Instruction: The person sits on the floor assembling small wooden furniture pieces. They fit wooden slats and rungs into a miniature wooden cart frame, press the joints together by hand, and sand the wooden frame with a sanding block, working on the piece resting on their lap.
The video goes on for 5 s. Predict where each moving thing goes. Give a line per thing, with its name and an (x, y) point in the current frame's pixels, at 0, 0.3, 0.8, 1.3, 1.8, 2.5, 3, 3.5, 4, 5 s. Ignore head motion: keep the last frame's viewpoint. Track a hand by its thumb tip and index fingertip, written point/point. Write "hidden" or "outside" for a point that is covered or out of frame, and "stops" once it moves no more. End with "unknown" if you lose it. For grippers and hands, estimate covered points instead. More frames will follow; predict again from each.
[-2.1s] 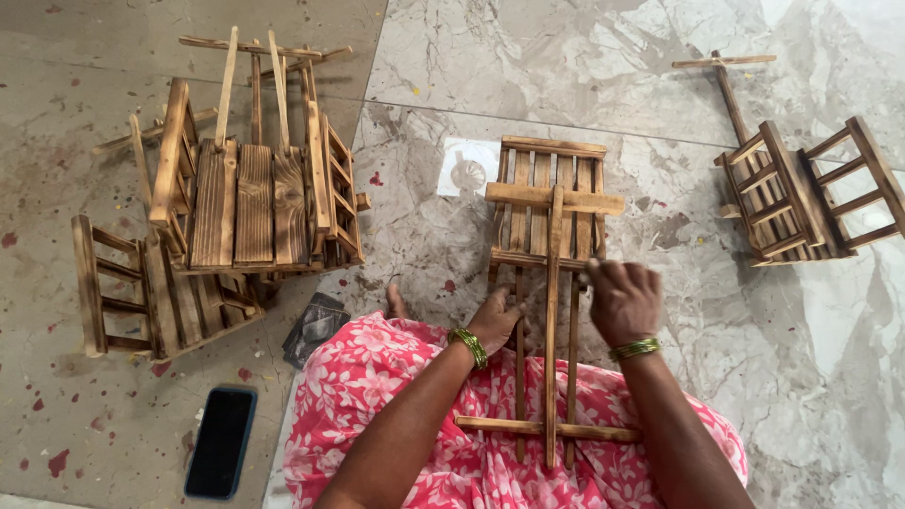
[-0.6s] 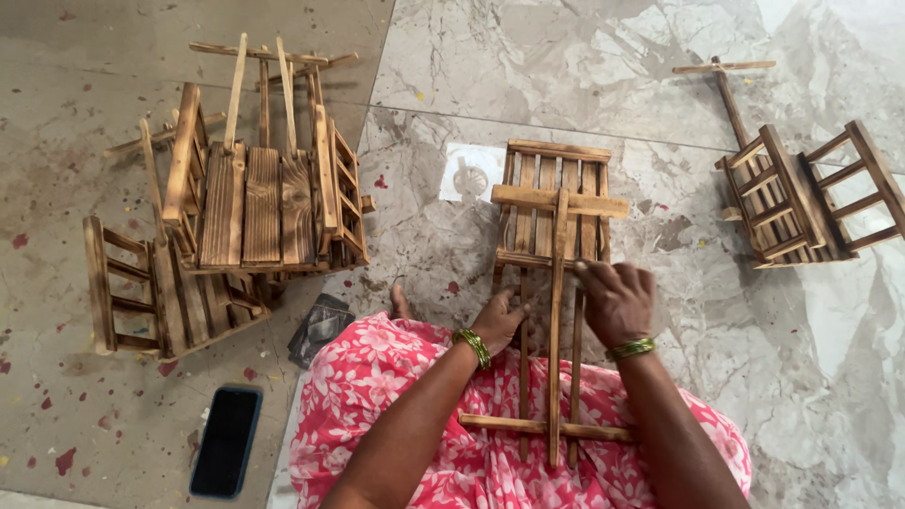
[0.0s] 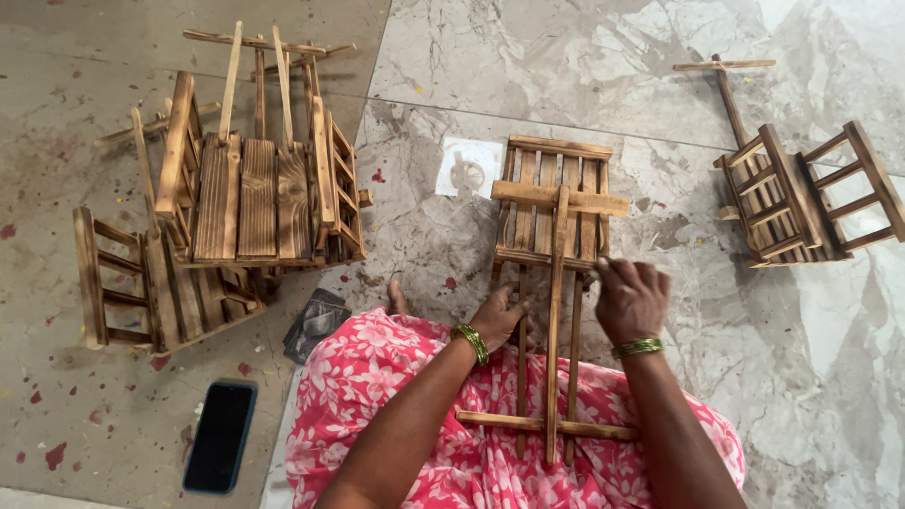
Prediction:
dark sandpaper piece: (593, 276) (586, 272) (595, 277) hidden hidden (587, 274) (597, 270) (607, 267) (573, 264) (512, 260)
left hand: (530, 303)/(533, 295) (529, 302)/(532, 294) (534, 306)/(536, 295) (537, 298)/(540, 287) (532, 298)/(534, 288) (538, 299)/(540, 289) (534, 300)/(535, 288) (537, 284)/(524, 254) (500, 244)/(498, 241) (502, 263)/(512, 252)
right hand: (603, 267)/(595, 258) (598, 268)/(585, 262) (601, 277)/(594, 264) (594, 273)/(579, 264) (583, 274)/(573, 267) (598, 264)/(586, 259) (583, 267)/(572, 261) (612, 269)/(608, 255) (539, 298)/(555, 264) (530, 299)/(550, 263)

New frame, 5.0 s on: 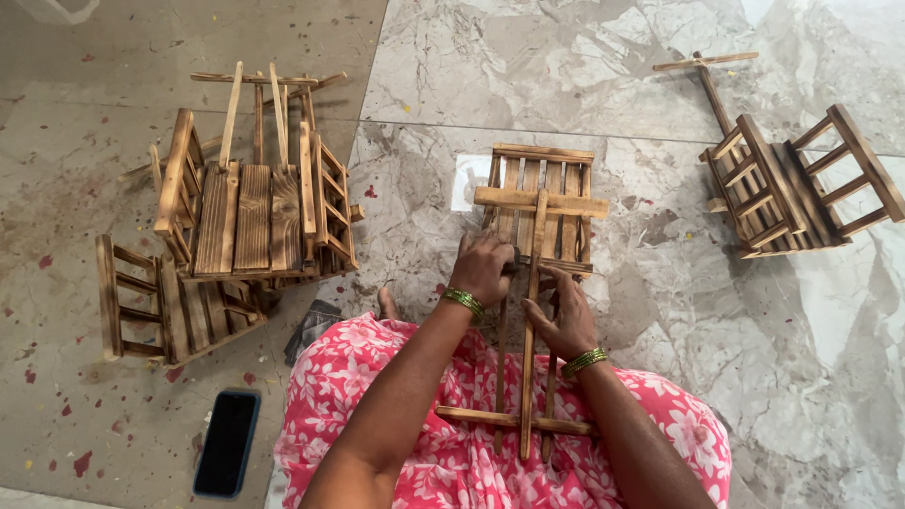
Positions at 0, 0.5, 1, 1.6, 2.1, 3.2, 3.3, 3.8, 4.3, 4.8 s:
dark sandpaper piece: (509, 266) (499, 247) (502, 258) hidden hidden hidden hidden (464, 286) (485, 290) (491, 293)
left hand: (500, 270)/(509, 258) (509, 255)/(498, 234) (517, 261)/(508, 245) (505, 259)/(508, 245) (503, 248)/(514, 241) (509, 268)/(510, 263) (489, 263)/(493, 253) (462, 285)/(458, 283) (484, 288)/(483, 285) (489, 291)/(487, 287)
right hand: (527, 303)/(545, 267) (523, 304)/(543, 269) (522, 304)/(544, 268) (524, 303)/(542, 267) (524, 302)/(544, 267) (530, 309)/(549, 265) (527, 308)/(549, 264) (568, 292)/(573, 277) (568, 295)/(571, 284) (568, 294)/(564, 292)

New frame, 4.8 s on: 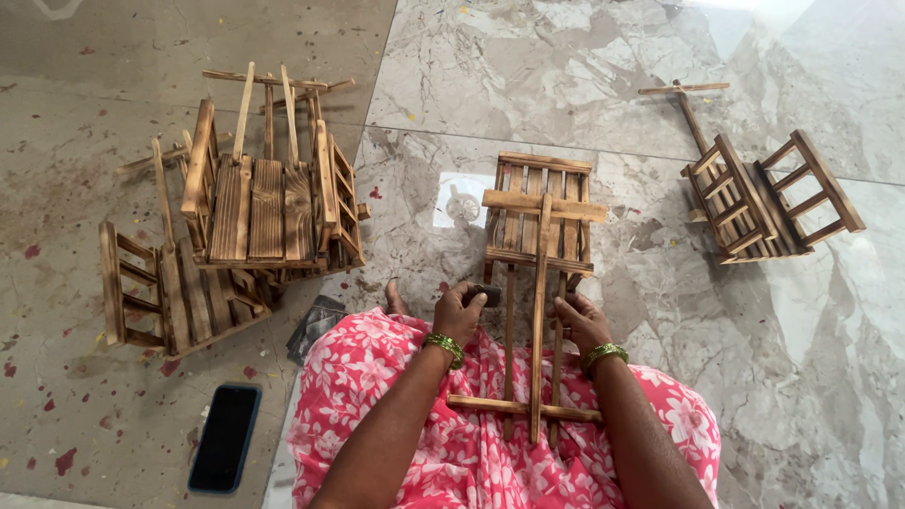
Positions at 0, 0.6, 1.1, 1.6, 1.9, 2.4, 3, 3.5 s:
right hand: (558, 299)/(554, 298) (557, 299)/(552, 297) (575, 287)/(554, 296) (556, 293)/(544, 298) (555, 293)/(542, 297) (560, 288)/(543, 297) (574, 284)/(555, 292) (572, 284)/(556, 293)

